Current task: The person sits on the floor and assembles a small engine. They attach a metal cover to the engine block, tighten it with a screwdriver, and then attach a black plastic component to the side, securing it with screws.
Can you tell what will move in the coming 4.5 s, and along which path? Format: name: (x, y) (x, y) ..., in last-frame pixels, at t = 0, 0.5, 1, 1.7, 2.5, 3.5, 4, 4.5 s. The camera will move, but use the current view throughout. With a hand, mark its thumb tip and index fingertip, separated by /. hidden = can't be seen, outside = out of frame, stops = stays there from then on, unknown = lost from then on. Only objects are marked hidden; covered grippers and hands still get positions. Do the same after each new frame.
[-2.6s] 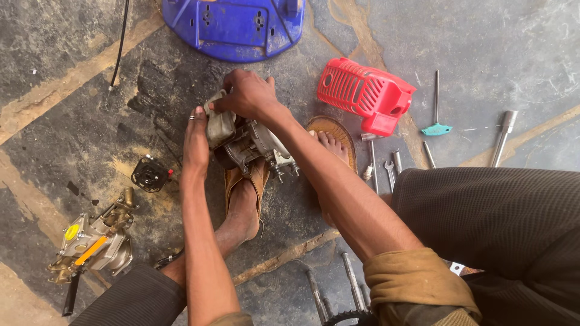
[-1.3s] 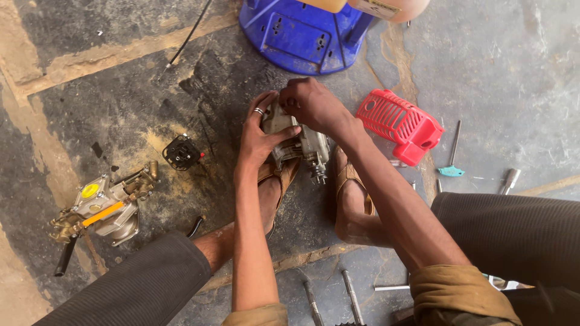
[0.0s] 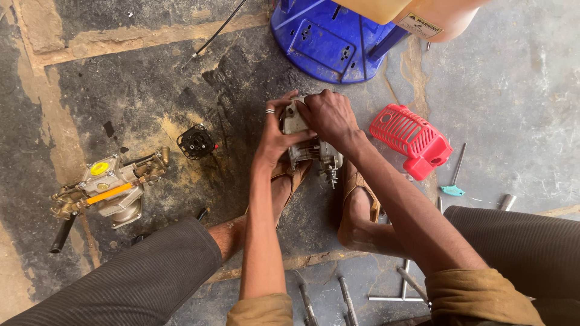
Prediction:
left hand: (312, 135)/(292, 98) (294, 110)/(294, 105) stops
right hand: (299, 103)/(314, 116) (299, 103)/(316, 117) (310, 108)/(309, 102) (315, 108)/(305, 99) (317, 105)/(311, 100) (311, 104)/(317, 109) (320, 107)/(316, 103) (316, 107)/(311, 95)

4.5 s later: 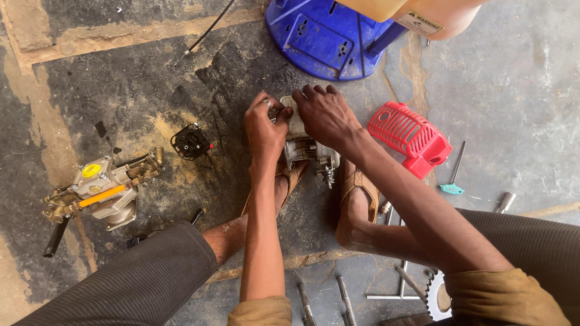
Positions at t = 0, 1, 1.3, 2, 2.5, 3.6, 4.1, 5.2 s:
grey metal muffler cover: (295, 120) (293, 118) (294, 118) (294, 119) (294, 117) (297, 117) (298, 117) (307, 120)
teal T-handle screwdriver: (453, 183) (453, 183) (453, 183) (453, 183) (453, 183) (453, 183) (453, 183) (547, 130)
left hand: (287, 111)/(283, 112) (283, 115)/(287, 108) (283, 113)/(286, 108) (279, 114)/(282, 103) (284, 109)/(285, 106) (287, 112)/(285, 111) (284, 114)/(285, 111) (295, 117)/(297, 105)
right hand: (305, 111)/(300, 98) (305, 108)/(310, 113) (309, 110)/(301, 98) (311, 109)/(303, 101) (300, 102)/(308, 104) (339, 106)/(355, 111) (492, 155)/(493, 151) (532, 144)/(520, 125)

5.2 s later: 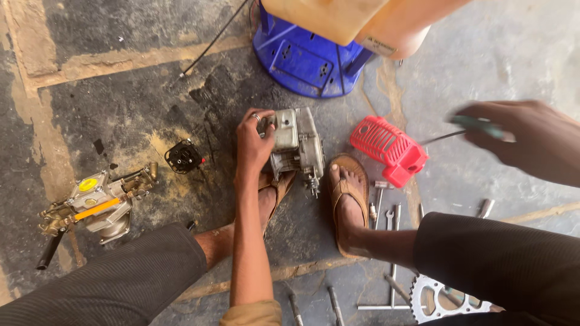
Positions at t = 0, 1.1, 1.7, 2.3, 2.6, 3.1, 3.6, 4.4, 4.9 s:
grey metal muffler cover: (284, 129) (267, 137) (258, 148) (263, 156) stops
small silver engine block: (305, 153) (299, 160) (294, 161) (299, 168) stops
teal T-handle screwdriver: (473, 128) (246, 106) (229, 120) (242, 138) (240, 131) (237, 128) (240, 143) (236, 144) (233, 135)
left hand: (274, 127)/(275, 116) (276, 143)/(271, 127) (269, 155)/(263, 135) (270, 155)/(261, 134) (269, 153)/(257, 132) (268, 153)/(257, 131) (269, 152)/(259, 133) (268, 153)/(257, 132) (267, 153)/(255, 131)
right hand: (470, 142)/(461, 127) (253, 107)/(232, 98) (233, 125)/(210, 114) (237, 151)/(224, 137) (229, 142)/(241, 135) (232, 137)/(229, 126) (224, 153)/(225, 145) (231, 154)/(247, 137) (230, 151)/(234, 143)

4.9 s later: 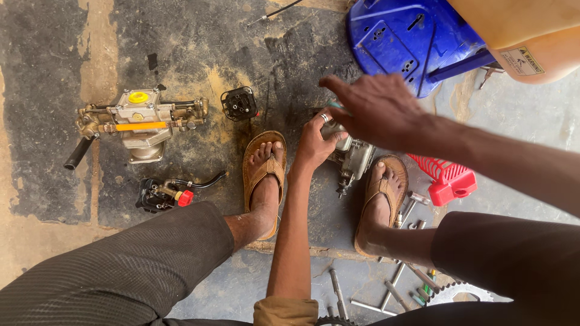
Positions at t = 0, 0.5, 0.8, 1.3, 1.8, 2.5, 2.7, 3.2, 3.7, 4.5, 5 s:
teal T-handle screwdriver: (334, 106) (345, 107) (347, 110) (343, 122) (357, 77) (363, 116) (359, 116) hidden hidden (324, 117) (323, 114)
left hand: (347, 134)/(341, 108) (347, 134)/(342, 110) (345, 133)/(345, 110) (342, 135)/(342, 115) (349, 135)/(348, 116) (362, 145)/(348, 105) (368, 149)/(344, 103) (364, 154)/(340, 104) (360, 139)/(350, 107) (359, 149)/(350, 111) (358, 149)/(346, 113)
right hand: (334, 122)/(337, 115) (346, 113)/(337, 94) (332, 128)/(336, 105) (344, 143)/(336, 124) (345, 93)/(364, 105) (347, 129)/(335, 114) (368, 139)/(342, 118) (356, 122)/(337, 101) (341, 117)/(320, 97) (315, 126)/(294, 125) (318, 121)/(312, 121)

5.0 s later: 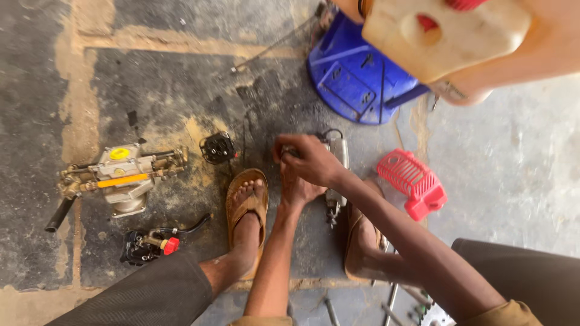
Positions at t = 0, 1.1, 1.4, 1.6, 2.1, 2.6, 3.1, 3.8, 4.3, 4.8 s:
teal T-handle screwdriver: (290, 151) (280, 148) (277, 141) (279, 137) (278, 138) (279, 126) (286, 150) (278, 154) (285, 168) (286, 160)
left hand: (330, 179)/(314, 146) (310, 167)/(300, 158) (311, 164)/(303, 157) (310, 163)/(302, 156) (310, 160)/(302, 153) (309, 158)/(302, 151) (310, 157)/(303, 153) (309, 162)/(297, 150) (307, 162)/(299, 152) (304, 167)/(292, 148)
right hand: (286, 159)/(281, 159) (277, 160)/(277, 166) (276, 150)/(275, 157) (275, 145)/(274, 154) (272, 146)/(273, 153) (275, 135)/(274, 142) (270, 146)/(266, 149) (275, 163)/(284, 147) (278, 179)/(290, 156) (288, 179)/(275, 153)

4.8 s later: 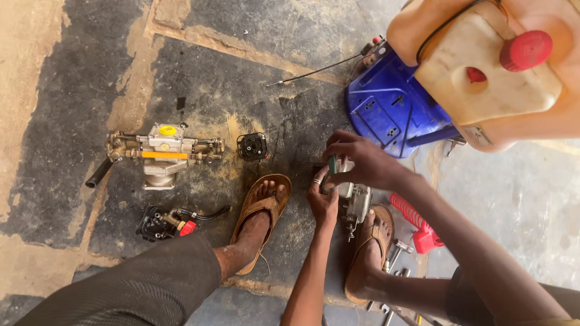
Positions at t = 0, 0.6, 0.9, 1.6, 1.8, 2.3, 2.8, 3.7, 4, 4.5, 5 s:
small silver engine block: (357, 202) (358, 202) (355, 209) (357, 203) (352, 213) (352, 215) (352, 214) (356, 202) (355, 207) stops
right hand: (331, 183)/(325, 158) (329, 177)/(331, 160) (322, 160)/(325, 154) (330, 174)/(332, 157) (334, 167)/(331, 143) (327, 162)/(338, 175) (337, 164)/(333, 147) (336, 178)/(332, 158) (335, 155)/(334, 148) (342, 164)/(330, 136) (323, 166)/(330, 152)

